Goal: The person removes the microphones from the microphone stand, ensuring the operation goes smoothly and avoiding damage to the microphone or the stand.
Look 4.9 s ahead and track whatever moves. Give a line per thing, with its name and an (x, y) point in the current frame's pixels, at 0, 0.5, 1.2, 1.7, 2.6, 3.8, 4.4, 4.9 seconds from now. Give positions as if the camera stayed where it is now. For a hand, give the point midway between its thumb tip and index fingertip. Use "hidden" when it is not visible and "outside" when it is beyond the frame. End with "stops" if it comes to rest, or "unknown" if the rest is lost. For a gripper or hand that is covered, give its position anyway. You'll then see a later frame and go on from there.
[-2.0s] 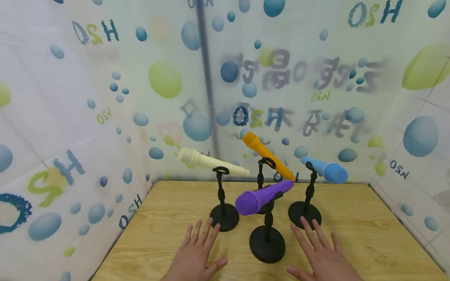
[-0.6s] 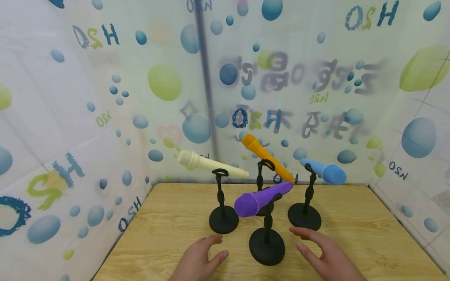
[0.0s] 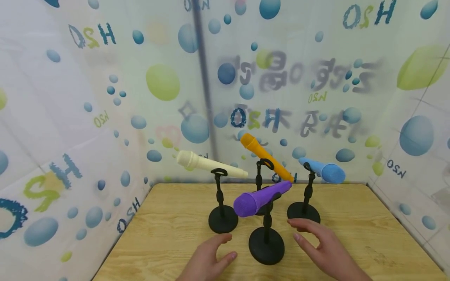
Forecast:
purple microphone: (260, 198) (260, 198) (260, 198) (260, 198) (262, 198) (261, 203) (257, 205) (252, 208)
black microphone stand: (266, 232) (266, 232) (266, 232) (266, 232) (268, 231) (269, 240) (268, 245) (265, 248)
left hand: (231, 246) (241, 241) (254, 239) (260, 236) (266, 232) (267, 239) (267, 244) (265, 248)
right hand: (285, 226) (281, 224) (285, 214) (283, 204) (274, 197) (266, 198) (252, 204) (240, 210)

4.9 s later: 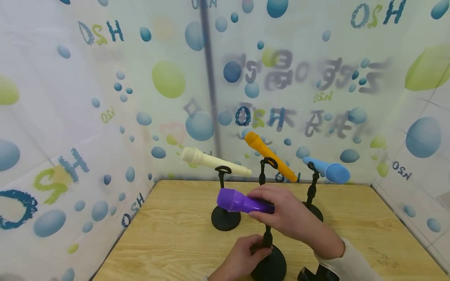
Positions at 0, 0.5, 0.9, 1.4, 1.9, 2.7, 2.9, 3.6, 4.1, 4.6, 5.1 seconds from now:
purple microphone: (256, 206) (257, 207) (255, 206) (254, 206) (252, 205) (247, 203) (245, 203) (241, 201) (236, 201) (233, 199) (227, 197)
right hand: (244, 207) (243, 207) (241, 207) (240, 207) (238, 206) (233, 204) (231, 204) (226, 202) (221, 201) (216, 199) (210, 198)

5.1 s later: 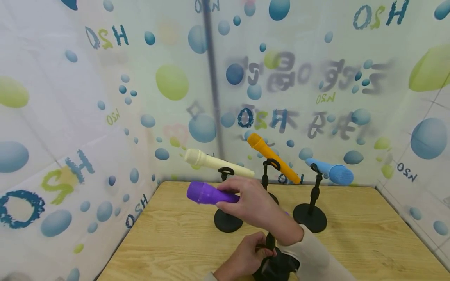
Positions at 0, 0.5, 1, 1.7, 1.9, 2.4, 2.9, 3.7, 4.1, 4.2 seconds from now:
purple microphone: (229, 198) (227, 196) (217, 196) (226, 192) (235, 191) (261, 192) (285, 197) (317, 227) (329, 238) (329, 239)
right hand: (213, 198) (209, 196) (198, 196) (206, 193) (216, 191) (241, 191) (270, 193) (301, 214) (313, 223) (315, 224)

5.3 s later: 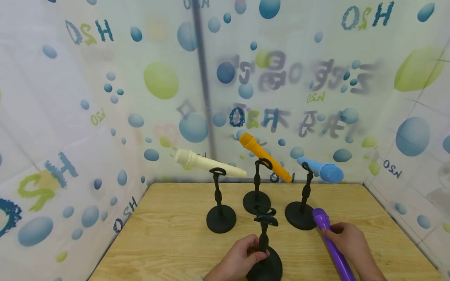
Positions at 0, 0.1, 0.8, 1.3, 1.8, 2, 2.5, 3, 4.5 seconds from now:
right hand: (324, 232) (324, 232) (328, 235) (329, 235) (330, 234) (333, 233) (326, 222) (306, 223) (266, 238)

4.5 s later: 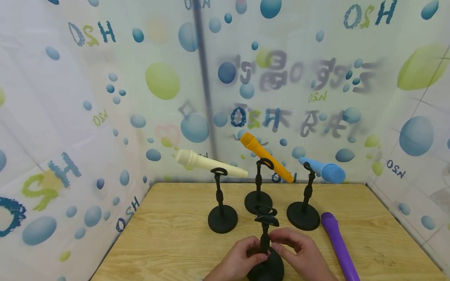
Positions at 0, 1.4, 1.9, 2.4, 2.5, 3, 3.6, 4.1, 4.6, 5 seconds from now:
right hand: (267, 238) (260, 237) (257, 236) (264, 238) (263, 238) (257, 236) (251, 235) (263, 225) (270, 208) (267, 211)

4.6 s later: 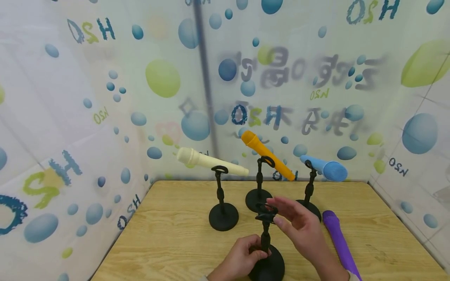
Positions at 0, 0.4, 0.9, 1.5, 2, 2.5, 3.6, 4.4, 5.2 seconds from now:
black microphone stand: (266, 244) (266, 245) (265, 245) (266, 245) (265, 245) (256, 245) (218, 241) (196, 232) (187, 218)
left hand: (265, 251) (264, 250) (265, 250) (265, 251) (264, 251) (256, 249) (218, 244) (194, 234) (186, 220)
right hand: (271, 207) (268, 210) (267, 214) (268, 217) (272, 217) (273, 219) (262, 223) (265, 225) (287, 230)

